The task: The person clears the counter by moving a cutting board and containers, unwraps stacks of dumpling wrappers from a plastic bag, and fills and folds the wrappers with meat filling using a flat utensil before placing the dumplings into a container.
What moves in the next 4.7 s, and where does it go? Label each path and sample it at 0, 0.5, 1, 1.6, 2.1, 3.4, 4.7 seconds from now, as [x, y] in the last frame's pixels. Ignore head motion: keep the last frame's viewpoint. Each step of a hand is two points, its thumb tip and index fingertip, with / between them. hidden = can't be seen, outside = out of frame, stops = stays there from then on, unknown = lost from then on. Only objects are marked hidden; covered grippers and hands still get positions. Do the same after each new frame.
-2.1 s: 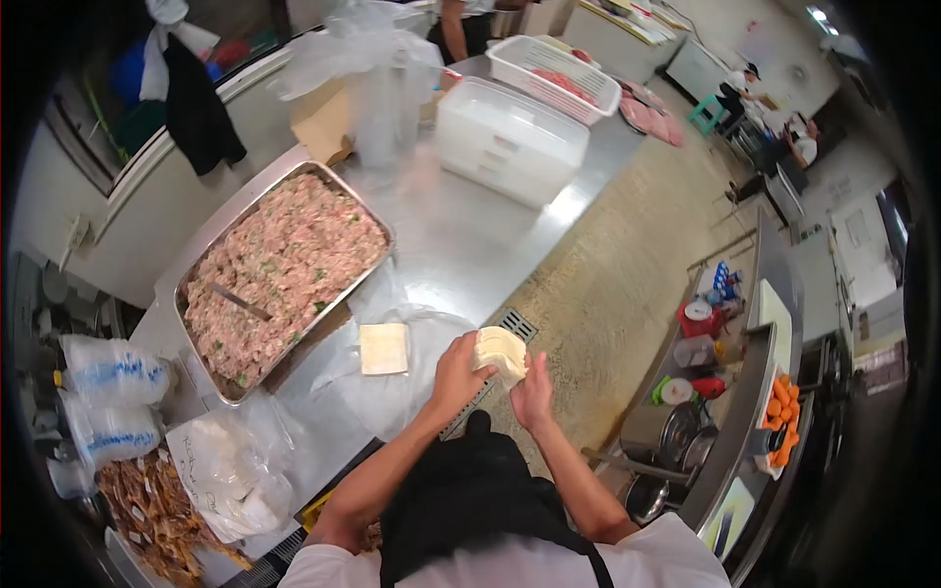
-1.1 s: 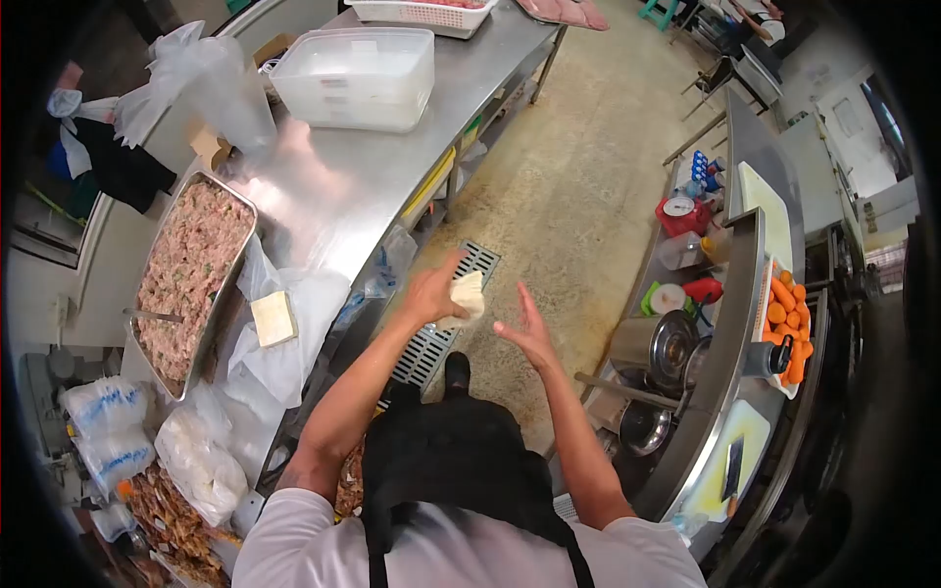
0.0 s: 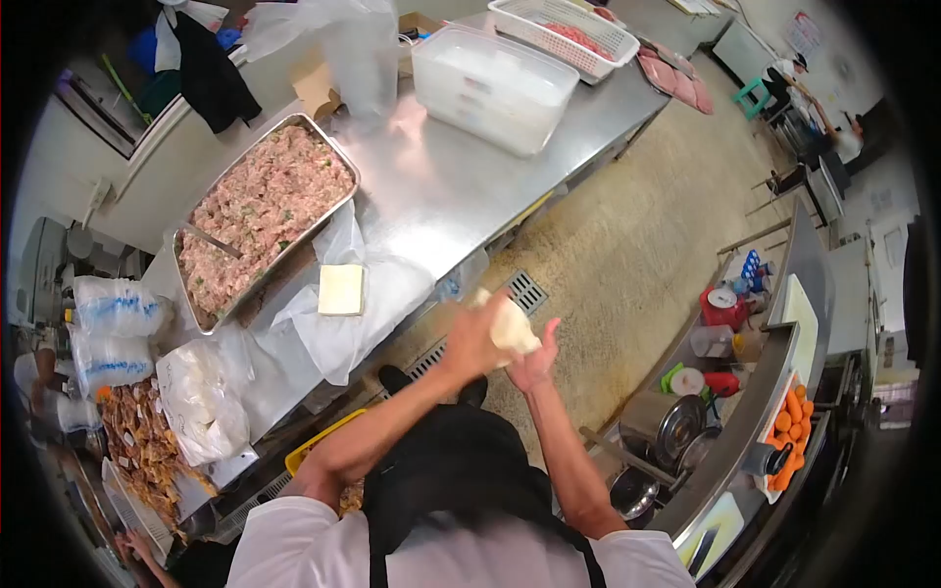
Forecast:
stack of square dumpling wrappers: [509, 326] [451, 316] [433, 331] [424, 332] [358, 333] [342, 281] [342, 281]
shallow clear plastic container: [497, 71] [497, 71] [497, 71] [497, 71] [497, 71] [492, 68] [442, 133]
left hand: [516, 358]/[507, 290] [453, 324]/[421, 267] [400, 332]/[380, 279] [405, 342]/[376, 287] [324, 316]/[321, 278] [309, 255]/[290, 224] [312, 263]/[294, 239]
right hand: [561, 317]/[503, 307] [510, 316]/[464, 312] [420, 337]/[428, 298] [464, 296]/[422, 291] [337, 333]/[339, 295] [471, 70]/[471, 65] [449, 156]/[443, 152]

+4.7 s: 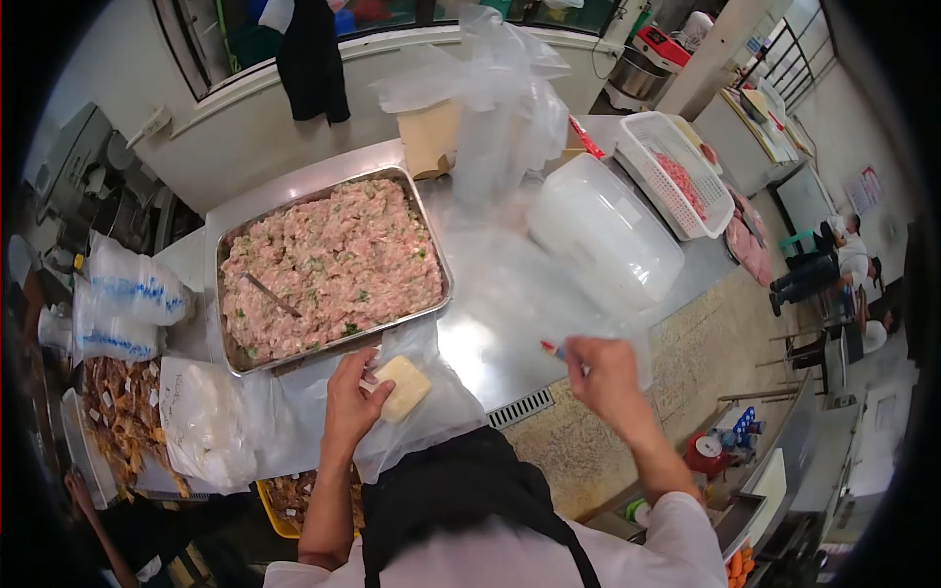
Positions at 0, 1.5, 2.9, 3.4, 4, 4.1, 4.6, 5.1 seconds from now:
clear plastic liner sheet: hidden [284, 414] [293, 417] [281, 421] [218, 459] [241, 479] [465, 370] [568, 337]
left hand: [391, 386]/[378, 353] [262, 403]/[256, 407] [291, 410]/[283, 392] [248, 397]/[251, 407] [186, 483]/[192, 487] [194, 478]/[196, 470] [415, 339]/[403, 339] [522, 307]/[524, 291]
right hand: [575, 357]/[572, 352] [338, 415]/[328, 406] [284, 396]/[298, 397] [268, 359]/[269, 374] [251, 447]/[231, 412] [261, 479]/[239, 449] [528, 341]/[525, 341] [630, 361]/[638, 355]

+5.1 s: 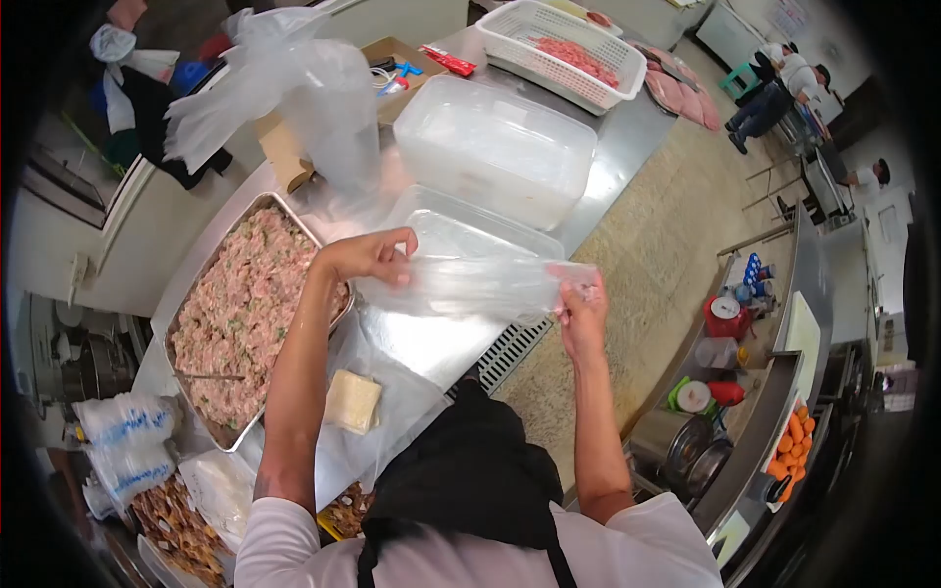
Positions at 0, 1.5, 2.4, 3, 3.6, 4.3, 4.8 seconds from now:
stack of square dumpling wrappers: [353, 401] [353, 401] [353, 401] [353, 401] [353, 401] [353, 401] [336, 414]
clear plastic liner sheet: [478, 285] [460, 253] [458, 254] [455, 256] [455, 261] stops
left hand: [412, 277]/[411, 258] [428, 222]/[412, 205] [432, 258]/[425, 222] [415, 246]/[420, 237] [432, 270]/[409, 276] [260, 417]/[258, 410] [338, 444]/[327, 425]
right hand: [566, 280]/[574, 269] [504, 259]/[488, 246] [489, 290]/[483, 257] [503, 298]/[498, 282] [433, 242]/[421, 219] [375, 377]/[360, 375] [346, 425]/[319, 401]

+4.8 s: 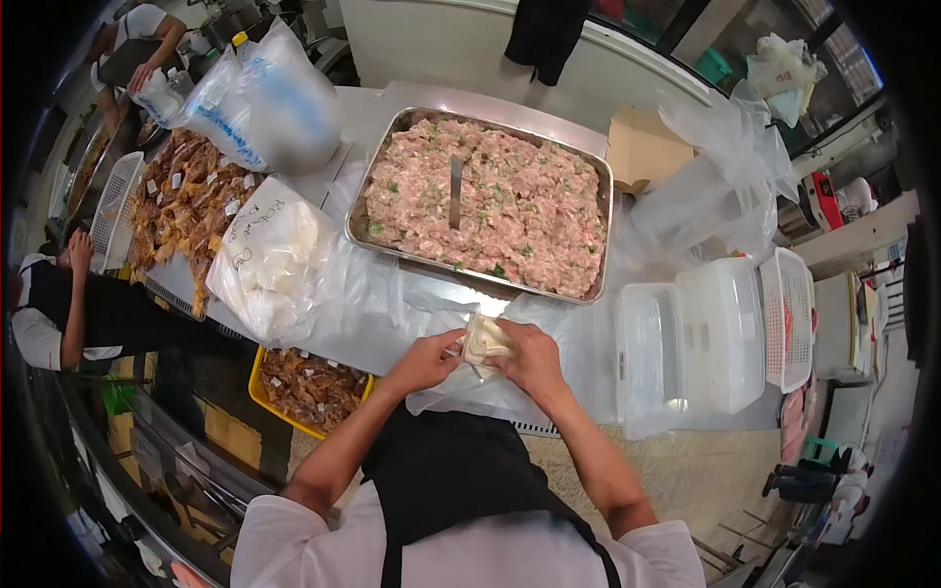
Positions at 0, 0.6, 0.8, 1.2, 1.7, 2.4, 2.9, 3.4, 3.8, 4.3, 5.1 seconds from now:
flat metal spatula: [456, 193] [456, 193] [460, 169] [443, 203] [499, 227] [486, 235] [447, 254] [488, 255] [502, 264] stops
dumpling wrapper: hidden hidden hidden [513, 342] [540, 345] [539, 327] [520, 334] [579, 353] [586, 350] [575, 346] [578, 325]
left hand: [459, 361]/[467, 339] [465, 266]/[479, 255] [460, 210]/[458, 210] [415, 185]/[414, 188] [467, 219]/[471, 216] [441, 241]/[454, 234] [415, 251]/[429, 242] [450, 257]/[458, 254] [459, 260]/[477, 254] [468, 257]/[475, 256] [470, 253]/[477, 253]
right hand: [495, 363]/[500, 325] [492, 359]/[500, 358] [493, 363]/[498, 360] [514, 355]/[513, 355] [575, 346]/[562, 344] [542, 346]/[544, 335] [532, 338]/[525, 332] [621, 356]/[603, 327] [611, 349]/[606, 322] [602, 346]/[590, 322] [609, 322]/[595, 300]

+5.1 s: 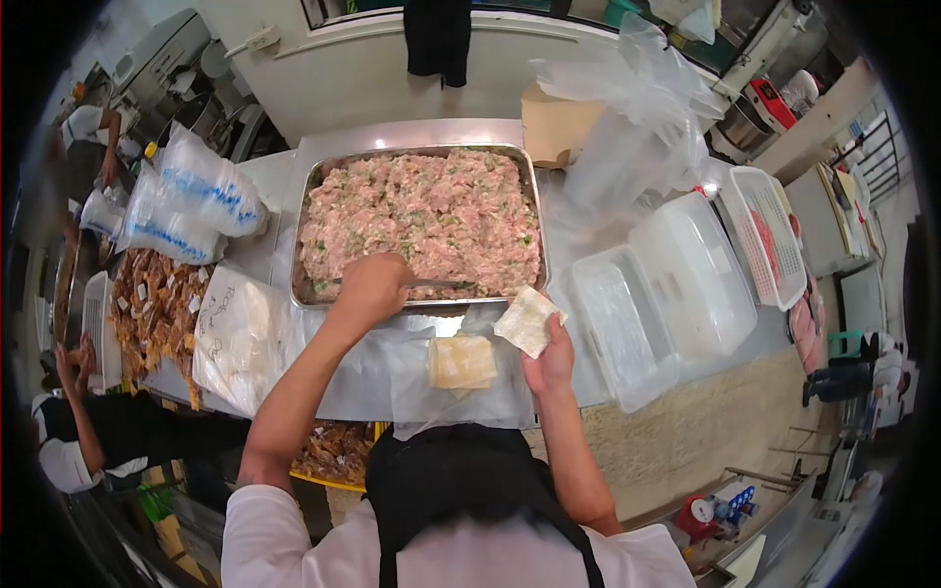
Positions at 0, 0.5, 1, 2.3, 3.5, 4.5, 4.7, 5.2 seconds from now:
shallow clear plastic container: [623, 325] [623, 325] [623, 325] [623, 325] [623, 325] [638, 333] [634, 347] [621, 354]
clear plastic liner sheet: [622, 328] [622, 328] [622, 328] [622, 328] [622, 328] [635, 334] [631, 348] [617, 352]
flat metal spatula: [437, 284] [433, 294] [465, 304] [451, 296] [492, 353] [604, 267] [593, 293] [577, 297]
dumpling wrapper: [528, 322] [535, 336] [498, 308] [523, 319] [525, 332] [657, 421] [665, 421] [614, 373]
left hand: [397, 288]/[404, 285] [400, 297]/[403, 289] [426, 320]/[437, 309] [405, 310]/[423, 297] [445, 368]/[466, 358] [585, 287]/[585, 278] [570, 325]/[564, 319] [554, 330]/[549, 321]
right hand: [556, 310]/[538, 292] [563, 327]/[547, 308] [530, 295]/[502, 280] [550, 311]/[530, 293] [501, 339]/[520, 306] [656, 401]/[642, 418] [659, 402]/[648, 418] [616, 362]/[611, 365]

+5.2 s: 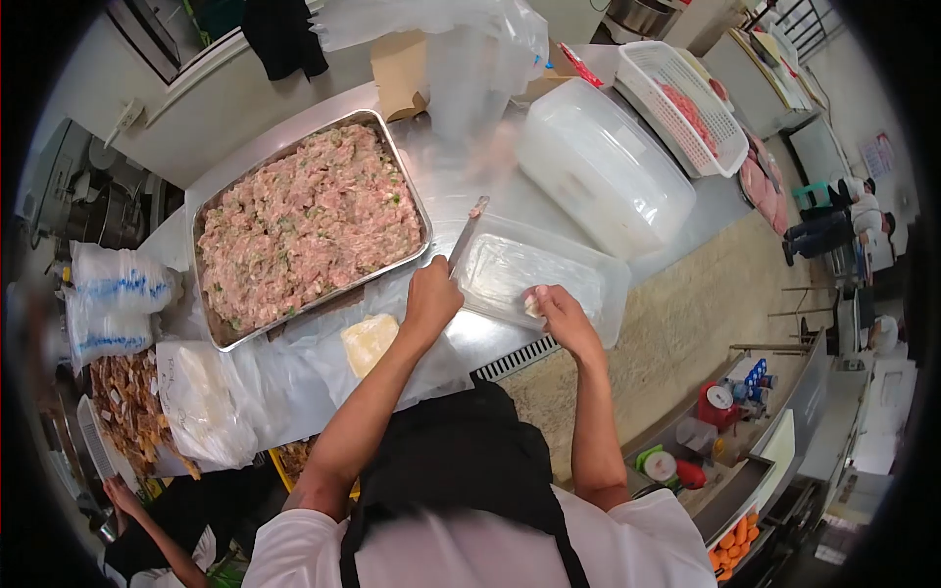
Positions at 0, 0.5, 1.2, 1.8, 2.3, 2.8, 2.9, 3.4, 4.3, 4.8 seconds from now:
shallow clear plastic container: [541, 279] [544, 281] [527, 270] [511, 263] [520, 266] [530, 271] [531, 273] [522, 284] [487, 293] [487, 293]
clear plastic liner sheet: [535, 279] [543, 284] [524, 271] [510, 267] [518, 271] [526, 275] [527, 277] [519, 288] [479, 300] [479, 300]
flat metal spatula: [465, 237] [456, 239] [476, 193] [484, 238] [481, 230] [483, 247] [482, 249] [490, 230] [270, 354] [298, 307]
dumpling wrapper: [534, 304] [505, 270] [562, 289] [519, 320] [465, 329] [463, 325] [463, 327] [463, 309] [463, 309] hidden
dumpling wrapper: hidden hidden hidden hidden hidden hidden hidden hidden [353, 351] [423, 302]
left hand: [452, 280]/[445, 273] [451, 286]/[442, 277] [483, 244]/[462, 237] [467, 287]/[459, 272] [476, 275]/[461, 265] [466, 289]/[455, 278] [467, 288]/[458, 276] [479, 274]/[466, 258] [254, 395]/[251, 378] [272, 322]/[275, 322]
right hand: [532, 292]/[533, 296] [501, 273]/[517, 248] [560, 295]/[562, 274] [519, 328]/[523, 307] [463, 334]/[469, 317] [466, 334]/[470, 316] [469, 336]/[465, 317] [537, 337]/[547, 327] [360, 345]/[368, 351] [451, 278]/[417, 270]

